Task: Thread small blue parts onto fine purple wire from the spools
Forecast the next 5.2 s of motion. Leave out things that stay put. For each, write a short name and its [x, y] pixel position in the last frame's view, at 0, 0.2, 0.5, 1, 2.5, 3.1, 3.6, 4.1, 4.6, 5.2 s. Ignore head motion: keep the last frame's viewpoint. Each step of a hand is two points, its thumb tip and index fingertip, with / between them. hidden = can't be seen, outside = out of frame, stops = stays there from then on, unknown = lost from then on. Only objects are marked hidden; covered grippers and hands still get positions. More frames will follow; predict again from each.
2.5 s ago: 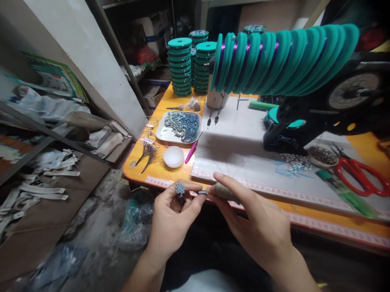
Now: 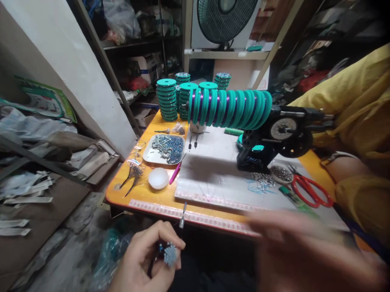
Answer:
bundle of small light-blue parts: [170, 255] [171, 249] [161, 226] [135, 212] [143, 226] [152, 232] [141, 231] [141, 232] [147, 246] [145, 238]
bundle of small dark parts on wire loops: [131, 173] [131, 173] [131, 173] [131, 173] [170, 220] [171, 225] [158, 225] [158, 226] [163, 235] [157, 233]
small metal weight on wire end: hidden [195, 206] [200, 208] hidden hidden hidden [205, 206] [205, 207] [208, 204] hidden
fine purple wire strand: hidden hidden [181, 225] [173, 220] [183, 218] [187, 221] [182, 224] [182, 224] [185, 225] [181, 225]
left hand: [182, 246]/[179, 255] [178, 237]/[177, 249] [167, 234]/[177, 227] [145, 218]/[153, 215] [181, 224]/[178, 223] [184, 225]/[183, 225] [176, 219]/[174, 226] [177, 220]/[174, 228] [179, 227]/[182, 232] [170, 234]/[169, 232]

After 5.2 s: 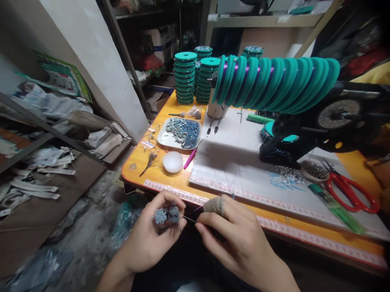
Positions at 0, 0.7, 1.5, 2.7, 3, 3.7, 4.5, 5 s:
bundle of small light-blue parts: [161, 217] [178, 210] [197, 203] [199, 226] [196, 221] [189, 231] [156, 225] [160, 215]
bundle of small dark parts on wire loops: [174, 214] [143, 157] stops
fine purple wire strand: [197, 210] [198, 212] hidden [207, 210] [204, 215] [205, 221] [195, 214] [200, 211]
right hand: [201, 224]/[198, 226] [204, 217]/[200, 221] [206, 208]/[201, 206] [209, 221]/[200, 223] [210, 219]/[204, 219] [206, 223]/[203, 215] [199, 236]/[200, 252] [212, 217]/[202, 214]

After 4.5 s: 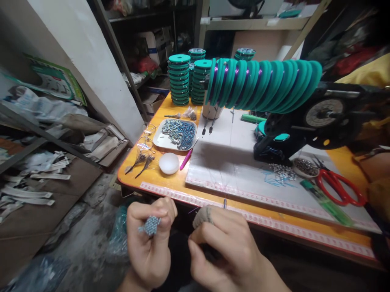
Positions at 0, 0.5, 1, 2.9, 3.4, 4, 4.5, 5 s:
bundle of small light-blue parts: [152, 225] [156, 217] [149, 223] [143, 234] [154, 239] [168, 245] [171, 207] [152, 227]
small metal weight on wire end: [225, 204] hidden hidden [219, 139] [216, 139] [218, 128] stops
left hand: [165, 214]/[165, 218] [178, 208]/[187, 205] [184, 218]/[186, 227] [173, 241]/[174, 232] unknown
right hand: [195, 235]/[196, 251] [207, 216]/[197, 214] [205, 219]/[191, 222] [197, 229]/[184, 229] [218, 157]/[212, 160] [245, 146]/[240, 149] [199, 278]/[192, 265] [180, 232]/[175, 232]

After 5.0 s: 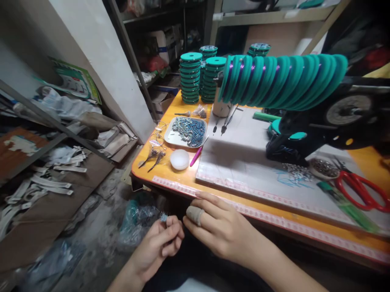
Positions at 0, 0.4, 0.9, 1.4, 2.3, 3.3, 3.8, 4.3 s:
bundle of small light-blue parts: [164, 218] [179, 201] [189, 193] [190, 198] [194, 202] [141, 195] [188, 202] [188, 204]
fine purple wire strand: hidden [193, 205] [202, 199] [204, 203] [202, 207] [200, 212] [199, 203] hidden
left hand: [182, 221]/[180, 236] [182, 205]/[183, 213] [194, 197]/[195, 206] [194, 201]/[194, 210] [197, 206]/[194, 216] [157, 190]/[155, 204] [195, 205]/[195, 212] [196, 205]/[194, 216]
right hand: [192, 223]/[186, 224] [203, 204]/[199, 207] [212, 201]/[205, 201] [215, 202]/[208, 201] [211, 210]/[205, 207] [210, 216]/[211, 227] [207, 205]/[201, 204] [205, 208]/[199, 208]

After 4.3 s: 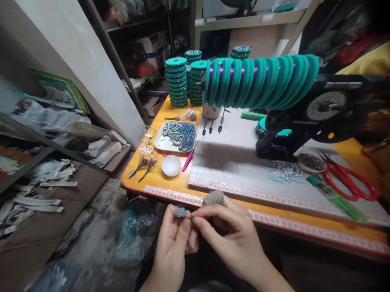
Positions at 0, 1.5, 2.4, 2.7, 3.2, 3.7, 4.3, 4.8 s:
bundle of small light-blue parts: [180, 213] [176, 215] [153, 219] [150, 236] hidden hidden [160, 217] [165, 225]
fine purple wire strand: hidden [192, 230] [173, 228] [182, 226] [195, 225] hidden hidden hidden
left hand: [188, 215]/[188, 226] [182, 217]/[179, 230] [160, 215]/[160, 220] [165, 229]/[162, 228] [162, 131]/[160, 134] [160, 138]/[160, 137] [193, 219]/[189, 222] [198, 222]/[195, 226]
right hand: [197, 217]/[192, 217] [201, 229]/[197, 235] [191, 228]/[177, 231] [193, 236]/[198, 251] [213, 221]/[201, 231] [212, 225]/[198, 229] [204, 229]/[202, 250] [210, 231]/[226, 249]

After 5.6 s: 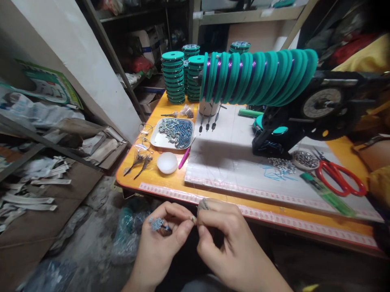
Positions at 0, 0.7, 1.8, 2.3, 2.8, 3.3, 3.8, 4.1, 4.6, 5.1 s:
bundle of small light-blue parts: [157, 225] [171, 255] [152, 224] [147, 231] [141, 241] [188, 209] [178, 209] [180, 212] stops
left hand: [190, 219]/[187, 223] [187, 225]/[191, 229] [179, 213]/[183, 226] unknown
right hand: [204, 227]/[215, 243] [201, 224]/[211, 243] [209, 226]/[190, 224] [236, 104]/[224, 103] [196, 233]/[186, 238] [194, 208]/[190, 210] [201, 216]/[194, 214] [203, 222]/[194, 221] stops

